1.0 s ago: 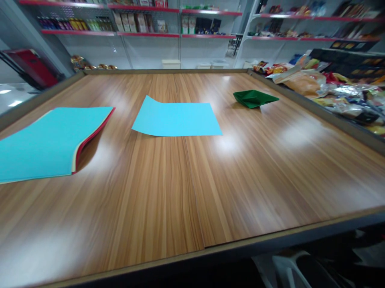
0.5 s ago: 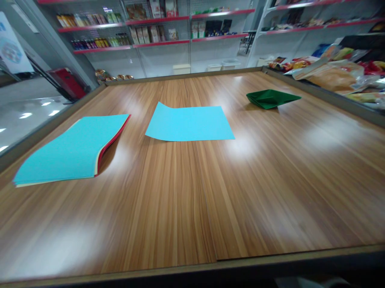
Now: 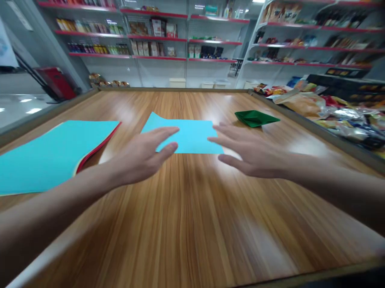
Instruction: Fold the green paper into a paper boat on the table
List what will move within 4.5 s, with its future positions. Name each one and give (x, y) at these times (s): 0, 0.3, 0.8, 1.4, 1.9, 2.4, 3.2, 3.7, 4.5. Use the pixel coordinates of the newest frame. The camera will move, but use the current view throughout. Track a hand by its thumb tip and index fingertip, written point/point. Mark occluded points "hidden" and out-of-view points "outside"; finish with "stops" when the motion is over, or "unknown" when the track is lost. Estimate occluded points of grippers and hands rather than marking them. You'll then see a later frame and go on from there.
light blue sheet of paper: (186, 135) (184, 138) (188, 156) (188, 133) (185, 138) (196, 151) (186, 150) (187, 154) (189, 157)
left hand: (177, 149)/(178, 132) (174, 145)/(177, 136) (171, 153)/(182, 142) (188, 152)/(188, 139) (188, 170)/(198, 150) (187, 161)/(195, 148) (176, 132)/(177, 127) (170, 145)/(173, 142) (167, 151)/(175, 144)
right hand: (219, 158)/(211, 143) (181, 186)/(178, 178) (198, 140)/(204, 120) (216, 123)/(218, 121) (200, 140)/(190, 119) (199, 135)/(192, 124) (196, 149)/(185, 140) (198, 154)/(185, 148) (193, 150)/(188, 139)

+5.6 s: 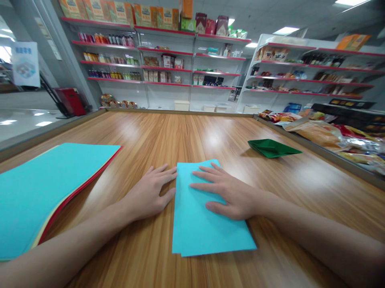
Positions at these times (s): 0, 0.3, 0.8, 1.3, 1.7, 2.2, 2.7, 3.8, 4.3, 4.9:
light blue sheet of paper: (205, 203) (211, 206) (211, 206) (213, 209) (209, 201) (209, 201) (208, 201) hidden (208, 201) (208, 201)
left hand: (175, 190)/(180, 174) (176, 190)/(179, 191) (176, 188)/(180, 191) (175, 198)/(183, 203) (178, 203)/(190, 207) (177, 205)/(187, 207) (176, 206)/(185, 209) (176, 206)/(183, 209) (177, 206)/(185, 209) (177, 206)/(187, 208)
right hand: (208, 209)/(192, 188) (220, 210)/(197, 193) (211, 207)/(190, 189) (220, 213)/(194, 200) (214, 205)/(193, 195) (211, 208)/(191, 196) (208, 210)/(189, 197) unknown

